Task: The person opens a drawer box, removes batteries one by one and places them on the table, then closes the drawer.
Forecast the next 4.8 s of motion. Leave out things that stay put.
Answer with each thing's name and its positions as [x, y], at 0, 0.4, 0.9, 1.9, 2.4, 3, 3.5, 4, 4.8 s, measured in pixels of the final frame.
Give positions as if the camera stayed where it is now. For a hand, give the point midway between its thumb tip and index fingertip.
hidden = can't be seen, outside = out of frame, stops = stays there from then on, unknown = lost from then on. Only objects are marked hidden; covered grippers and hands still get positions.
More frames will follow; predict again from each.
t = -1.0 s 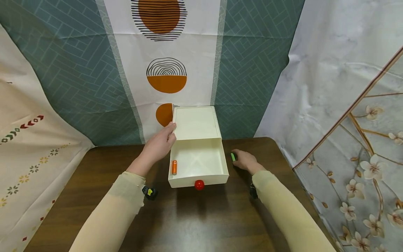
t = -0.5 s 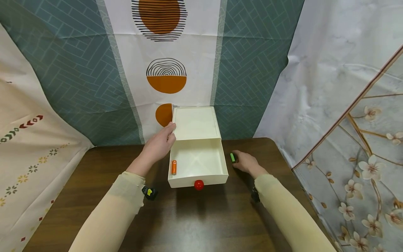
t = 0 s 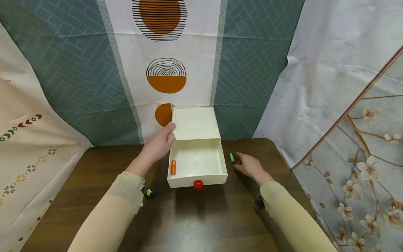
right hand: [234, 160] [235, 159] [233, 157] [222, 150] [211, 155] [194, 159] [184, 162] [177, 165] [174, 170]

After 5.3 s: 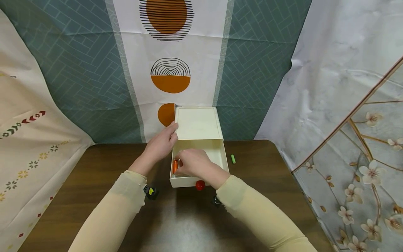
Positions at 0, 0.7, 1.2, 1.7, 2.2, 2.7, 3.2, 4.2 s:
orange battery: [176, 167] [176, 167] [177, 166] [180, 162] [190, 158] [198, 156] [207, 154] [228, 149]
right hand: [176, 170] [175, 170] [179, 170] [181, 168] [188, 162] [197, 161] [206, 158] [225, 152]

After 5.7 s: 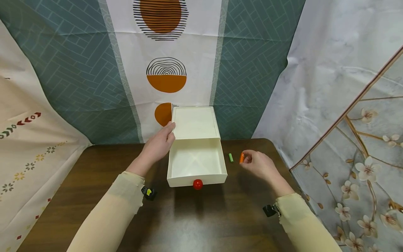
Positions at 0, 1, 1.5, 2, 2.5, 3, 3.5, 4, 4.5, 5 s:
right hand: [240, 159] [241, 159] [239, 159] [239, 158] [239, 159] [238, 159] [234, 157] stops

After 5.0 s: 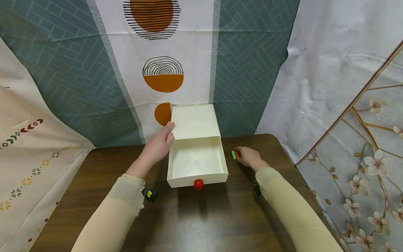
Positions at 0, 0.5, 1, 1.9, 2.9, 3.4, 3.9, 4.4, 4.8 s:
right hand: [235, 154] [235, 154] [235, 155] [238, 155] [226, 162] [226, 162] [229, 164] [233, 170] [232, 171]

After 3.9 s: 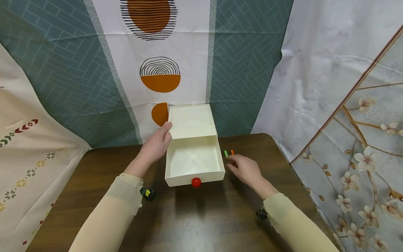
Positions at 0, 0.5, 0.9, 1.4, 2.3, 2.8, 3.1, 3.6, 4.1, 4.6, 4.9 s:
cream drawer with red knob: [195, 164] [195, 164] [195, 164] [195, 164] [195, 164] [195, 164] [195, 164] [195, 164] [194, 160] [193, 155] [193, 153]
right hand: [225, 163] [229, 168] [228, 169] [217, 180] [196, 187] [194, 186] [194, 186] [193, 186] [192, 181] [191, 172] [191, 167]

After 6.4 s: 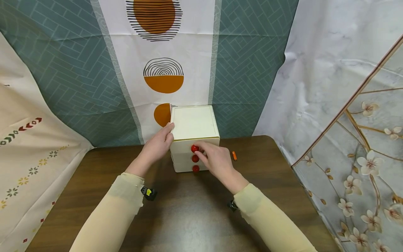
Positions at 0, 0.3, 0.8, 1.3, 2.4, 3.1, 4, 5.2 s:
right hand: [192, 150] [192, 148] [192, 148] [193, 151] [194, 162] [193, 161] [192, 161] [192, 171]

